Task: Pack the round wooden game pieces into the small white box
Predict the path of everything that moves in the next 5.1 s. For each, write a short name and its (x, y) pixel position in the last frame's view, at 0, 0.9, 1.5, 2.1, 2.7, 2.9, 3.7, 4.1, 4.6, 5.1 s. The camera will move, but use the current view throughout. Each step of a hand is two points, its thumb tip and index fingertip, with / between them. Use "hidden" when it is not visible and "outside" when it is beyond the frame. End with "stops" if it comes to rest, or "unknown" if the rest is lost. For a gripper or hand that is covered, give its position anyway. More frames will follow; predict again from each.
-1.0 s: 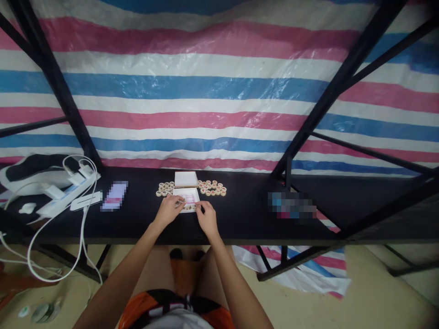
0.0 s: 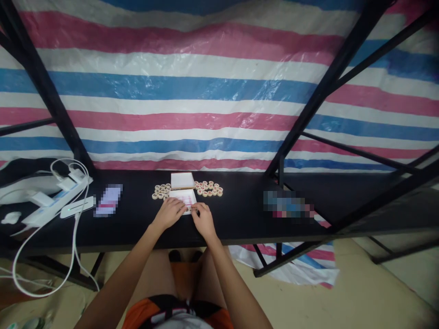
round wooden game piece: hidden hidden hidden hidden (167, 202) (167, 201) (179, 208) stops
left hand: (186, 208)/(187, 207) (180, 206)/(180, 202) (172, 201)/(172, 199) (165, 205)/(166, 199) (167, 204)/(166, 204) (167, 203)/(166, 202) (182, 210)/(180, 214) (180, 207)/(176, 211) stops

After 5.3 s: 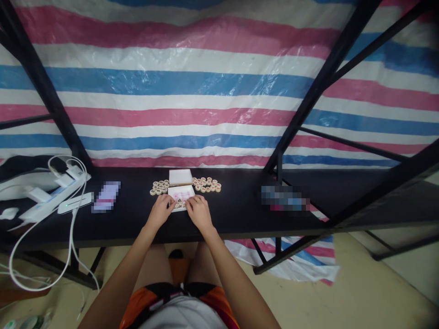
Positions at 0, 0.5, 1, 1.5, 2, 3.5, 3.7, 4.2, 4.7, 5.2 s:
round wooden game piece: (165, 189) (165, 189) (165, 189) (165, 189) (165, 189) (165, 189) (165, 189) (162, 186) (179, 184) (190, 199)
left hand: (175, 202)/(174, 206) (175, 202)/(173, 205) (176, 202)/(173, 206) (175, 202)/(173, 206) (176, 202)/(173, 206) (165, 200)/(166, 201) (167, 201)/(167, 203) stops
right hand: (187, 202)/(185, 203) (187, 202)/(186, 203) (188, 202)/(186, 203) (188, 202)/(186, 203) (188, 202)/(186, 203) (195, 202)/(188, 198) (188, 193)/(181, 190) (162, 190)/(163, 188) (179, 184)/(178, 183) (191, 197)/(191, 198)

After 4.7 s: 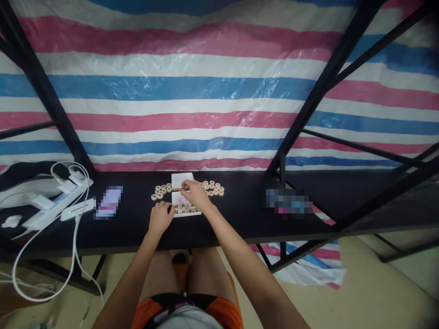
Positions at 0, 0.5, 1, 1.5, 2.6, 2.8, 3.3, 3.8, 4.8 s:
round wooden game piece: (182, 189) (194, 203) (194, 206) (193, 207) hidden hidden (193, 206) stops
round wooden game piece: (154, 196) (154, 196) (154, 196) (154, 196) (154, 196) (154, 196) (155, 197) (155, 201) (177, 203)
left hand: (173, 206)/(172, 207) (172, 207)/(172, 207) (173, 206)/(172, 205) (173, 206)/(173, 202) (174, 207)/(174, 202) (175, 206)/(174, 202) (161, 199)/(161, 196) (156, 203)/(155, 201) (180, 203)/(180, 205)
right hand: (182, 189)/(180, 187) (194, 202)/(194, 203) (196, 202)/(193, 202) (197, 206)/(194, 205) (197, 205)/(195, 208) (195, 206)/(193, 207) (200, 200)/(197, 206) stops

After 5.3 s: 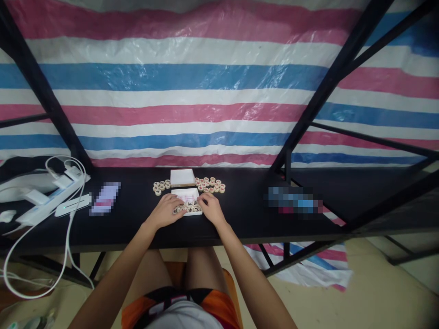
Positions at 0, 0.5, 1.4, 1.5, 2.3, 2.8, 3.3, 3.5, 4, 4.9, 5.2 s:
round wooden game piece: (158, 192) (159, 192) (182, 198) (182, 199) hidden hidden (182, 199) stops
round wooden game piece: (156, 188) (156, 188) (156, 188) (156, 188) (155, 190) (155, 191) (163, 190) (182, 196) (185, 200) stops
left hand: (186, 211)/(186, 205) (158, 196)/(159, 192) (186, 198)/(186, 202) (182, 195)/(182, 199) (160, 194)/(159, 190) (158, 194)/(157, 189) (167, 189)/(167, 187) (187, 197)/(187, 196) (189, 201)/(188, 202) (171, 195)/(171, 198) (172, 196)/(172, 197)
right hand: (200, 198)/(198, 203) (200, 198)/(198, 203) (200, 198)/(198, 203) (200, 198)/(198, 203) (180, 217)/(179, 203) (179, 217)/(180, 201) (190, 202)/(189, 197) (192, 202)/(190, 198) (191, 205)/(184, 199) (197, 199)/(193, 198) (193, 202)/(189, 199)

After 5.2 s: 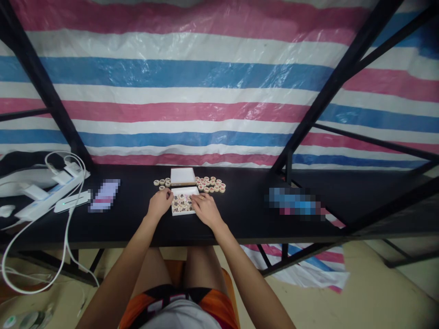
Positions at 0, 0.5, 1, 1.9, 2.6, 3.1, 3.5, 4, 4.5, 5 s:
round wooden game piece: (162, 187) (162, 188) (164, 191) (170, 192) (177, 192) hidden hidden hidden hidden hidden
left hand: (171, 194)/(172, 196) (163, 193)/(163, 187) (166, 191)/(165, 190) (172, 191)/(173, 189) (178, 194)/(180, 191) (186, 200)/(187, 198) (186, 200)/(187, 200) (187, 201)/(188, 201) (169, 185)/(172, 185) (160, 188)/(160, 184)

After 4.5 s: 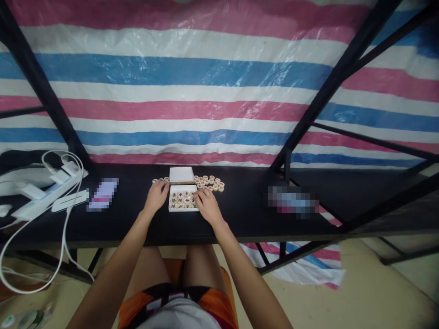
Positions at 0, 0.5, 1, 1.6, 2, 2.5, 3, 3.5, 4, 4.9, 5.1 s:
round wooden game piece: (154, 181) (155, 182) (157, 187) (172, 189) (173, 192) (173, 193) (174, 192) (174, 192) (174, 192) hidden hidden
round wooden game piece: (161, 181) (161, 181) (161, 181) (161, 181) (161, 181) (161, 181) (161, 182) (161, 182) (161, 186) (177, 191) (177, 192)
left hand: (168, 184)/(171, 185) (158, 188)/(159, 183) (158, 189)/(158, 187) (174, 191)/(174, 189) (175, 193)/(176, 195) (175, 193)/(177, 194) (166, 187)/(168, 184) (163, 189)/(164, 181) (161, 189)/(161, 186) (179, 192)/(180, 190) (179, 193)/(180, 193)
right hand: (195, 196)/(192, 195) (198, 198)/(195, 198) (199, 198)/(195, 197) (199, 199)/(195, 198) (197, 198)/(194, 197) (182, 213)/(181, 200) (192, 198)/(188, 194) (198, 193)/(193, 195) stops

